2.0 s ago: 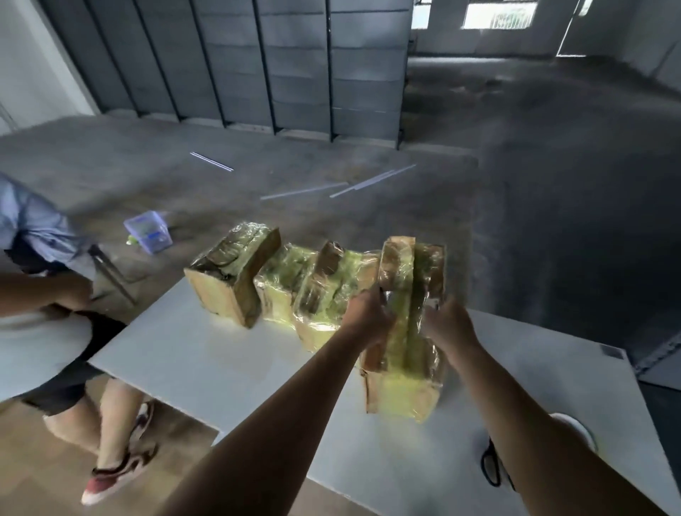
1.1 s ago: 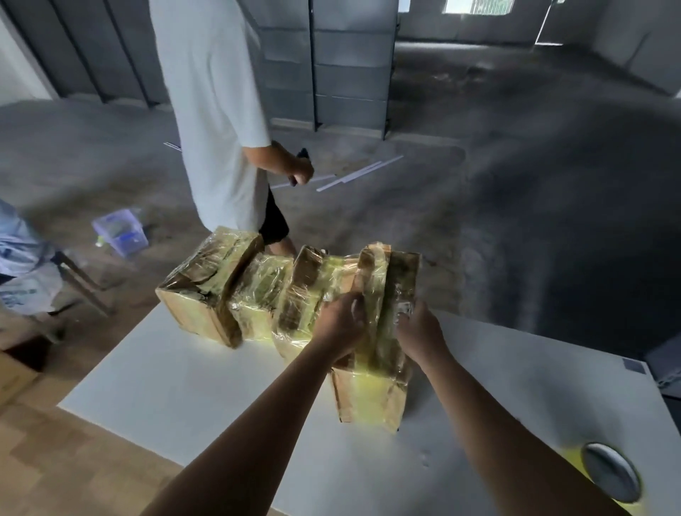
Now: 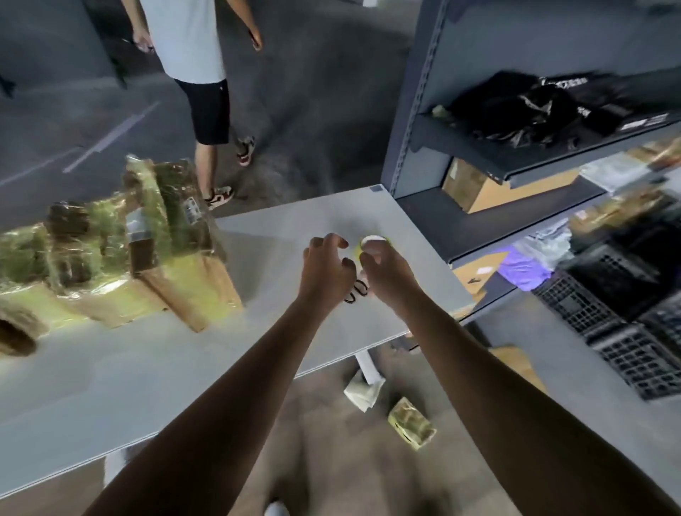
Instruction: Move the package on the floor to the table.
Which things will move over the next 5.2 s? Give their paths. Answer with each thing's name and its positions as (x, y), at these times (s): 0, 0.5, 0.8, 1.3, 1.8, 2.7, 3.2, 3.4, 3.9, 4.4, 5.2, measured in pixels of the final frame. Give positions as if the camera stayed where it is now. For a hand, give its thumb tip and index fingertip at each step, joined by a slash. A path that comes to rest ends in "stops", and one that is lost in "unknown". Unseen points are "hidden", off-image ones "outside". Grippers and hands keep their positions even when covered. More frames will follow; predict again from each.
small tape-wrapped package: (412, 423) (412, 423) (412, 423) (412, 423) (406, 420) (535, 370) (480, 325) (420, 313) (315, 268) (263, 241) (254, 244)
left hand: (343, 259)/(343, 244) (533, 339)/(531, 329) (531, 352)/(528, 343) (474, 381)/(472, 377) (408, 432)/(407, 428) (568, 381)/(563, 380) (537, 334)/(524, 356) (466, 320)/(449, 342) (323, 250)/(311, 261) (274, 239)/(264, 227) (314, 269)/(308, 254)
right hand: (364, 256)/(360, 249) (549, 336)/(536, 328) (557, 351)/(545, 346) (494, 392)/(488, 390) (422, 420)/(423, 413) (565, 366)/(553, 373) (534, 329)/(512, 341) (461, 319)/(456, 335) (337, 258)/(338, 272) (276, 234)/(285, 228) (325, 251)/(316, 242)

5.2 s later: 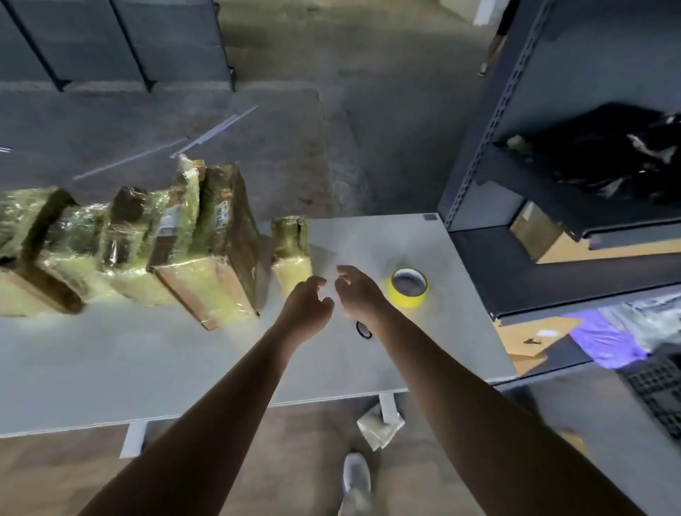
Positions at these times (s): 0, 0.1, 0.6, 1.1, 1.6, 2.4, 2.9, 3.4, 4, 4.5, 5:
brown cardboard box with taped seam: (572, 443) (572, 443) (572, 443) (572, 443) (572, 443) (561, 469) (531, 470) (530, 498) (552, 501) (456, 378) (393, 208)
left hand: (324, 297)/(324, 279) (345, 314)/(345, 296) (474, 391)/(475, 375) (595, 497)/(602, 486) (533, 491)/(539, 487) (522, 465)/(522, 463) (526, 466)/(504, 459) (529, 489)/(499, 481) outside/(516, 498) (473, 398)/(403, 353) (366, 250)/(344, 200)
right hand: (340, 280)/(336, 268) (361, 304)/(355, 291) (502, 388)/(492, 374) (634, 510)/(613, 490) (576, 513)/(567, 503) (539, 471)/(558, 454) (533, 473)/(552, 463) (544, 494)/(546, 478) outside/(604, 429) (475, 410)/(553, 319) (420, 207)/(475, 162)

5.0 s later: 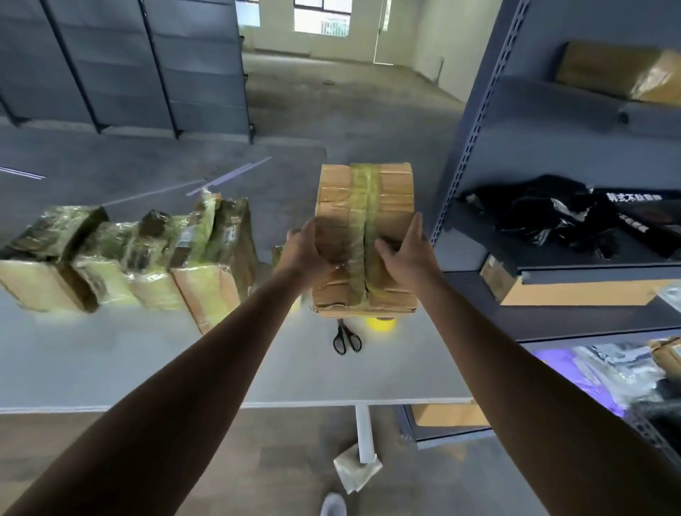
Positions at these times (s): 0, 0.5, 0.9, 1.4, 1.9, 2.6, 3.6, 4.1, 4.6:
brown cardboard box with taped seam: (365, 240) (344, 225) (338, 251) (332, 263) (321, 251) (328, 256) (328, 256) (328, 253) (315, 208)
left hand: (337, 266)/(325, 229) (316, 236)/(322, 215) (315, 244)/(317, 232) (306, 257)/(318, 243) (305, 251)/(307, 257) (235, 318)/(248, 318) (233, 265)/(243, 243) (308, 264)/(313, 255) (299, 231)/(292, 229)
right hand: (378, 237)/(421, 208) (362, 223)/(374, 215) (358, 238)/(364, 230) (350, 247)/(357, 240) (328, 261)/(331, 255) (303, 302)/(296, 305) (302, 257)/(303, 259) (332, 250)/(362, 251) (342, 218)/(361, 196)

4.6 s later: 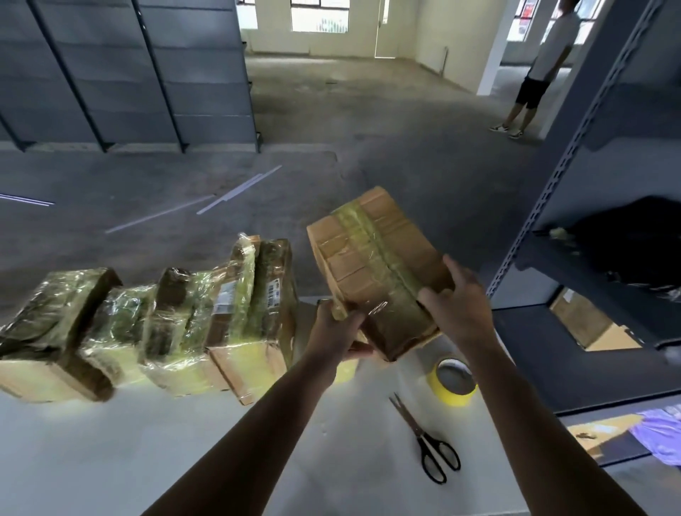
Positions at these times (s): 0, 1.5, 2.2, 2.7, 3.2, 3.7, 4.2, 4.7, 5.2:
brown cardboard box with taped seam: (381, 273) outside (38, 448) (181, 445) (207, 428) (197, 432) (198, 437) (186, 451) (184, 453)
left hand: (367, 311)/(352, 303) outside outside (97, 454)/(91, 447) (132, 450)/(118, 412) (185, 456)/(200, 435) (193, 439)/(202, 413) (185, 454)/(204, 418) (222, 443)/(227, 403)
right hand: (423, 291)/(442, 256) (80, 232)/(130, 168) (79, 394)/(156, 326) (201, 425)/(261, 355) (231, 418)/(277, 348) (233, 405)/(218, 402) (233, 408)/(223, 381) (243, 398)/(238, 396) (263, 392)/(251, 395)

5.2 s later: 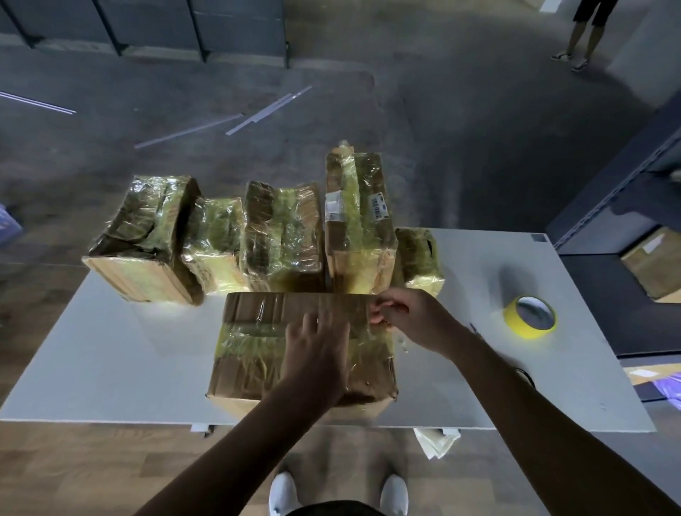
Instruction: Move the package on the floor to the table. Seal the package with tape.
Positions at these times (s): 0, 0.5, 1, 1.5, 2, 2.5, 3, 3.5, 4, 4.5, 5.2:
yellow tape roll: (530, 316) (530, 316) (531, 312) (508, 299) (476, 264) (421, 248) (316, 278) (294, 296) (292, 320) (276, 331) (276, 338)
left hand: (349, 347)/(347, 314) (467, 321)/(473, 312) (523, 314)/(531, 321) (506, 314)/(508, 316) (485, 263)/(469, 261) (420, 254)/(406, 237) (245, 269)/(260, 288) (221, 301)/(220, 316) (160, 321)/(162, 336) (167, 335)/(172, 347) (225, 350)/(224, 365)
right hand: (382, 307)/(370, 308) (488, 310)/(477, 304) (538, 325)/(523, 317) (526, 322)/(509, 317) (501, 290)/(493, 285) (430, 262)/(429, 249) (320, 285)/(327, 266) (293, 299)/(295, 281) (267, 331)/(256, 288) (235, 326)/(226, 290) (243, 341)/(232, 302)

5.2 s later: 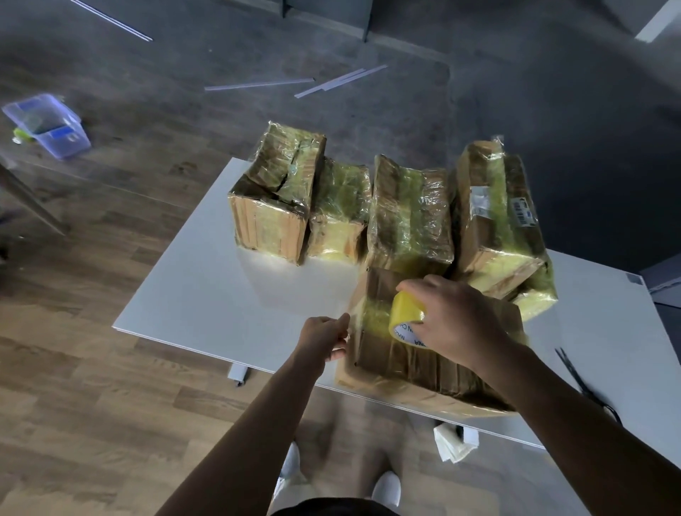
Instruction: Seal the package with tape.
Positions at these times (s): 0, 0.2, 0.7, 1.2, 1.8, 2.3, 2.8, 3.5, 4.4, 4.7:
brown cardboard box with taped seam: (428, 346) (428, 346) (434, 346) (445, 348) (454, 350) (453, 352) (450, 350) (454, 349) (448, 344) (447, 346)
yellow tape roll: (410, 319) (408, 319) (408, 317) (423, 316) (479, 333) (490, 333) (495, 339) (529, 348) (574, 359) (568, 374)
left hand: (347, 317)/(348, 331) (351, 319)/(348, 347) (357, 298)/(360, 311) (358, 302)/(364, 304) (367, 302)/(362, 305) (394, 305)/(360, 300) (416, 325)/(412, 318) (434, 333)/(423, 330) (460, 428)/(448, 327) (460, 424)/(456, 331)
right hand: (403, 316)/(395, 275) (406, 333)/(401, 291) (405, 333)/(402, 290) (422, 325)/(410, 283) (473, 337)/(449, 294) (483, 347)/(474, 311) (484, 344)/(462, 310) (519, 344)/(495, 314) (571, 386)/(554, 350) (559, 376)/(536, 346)

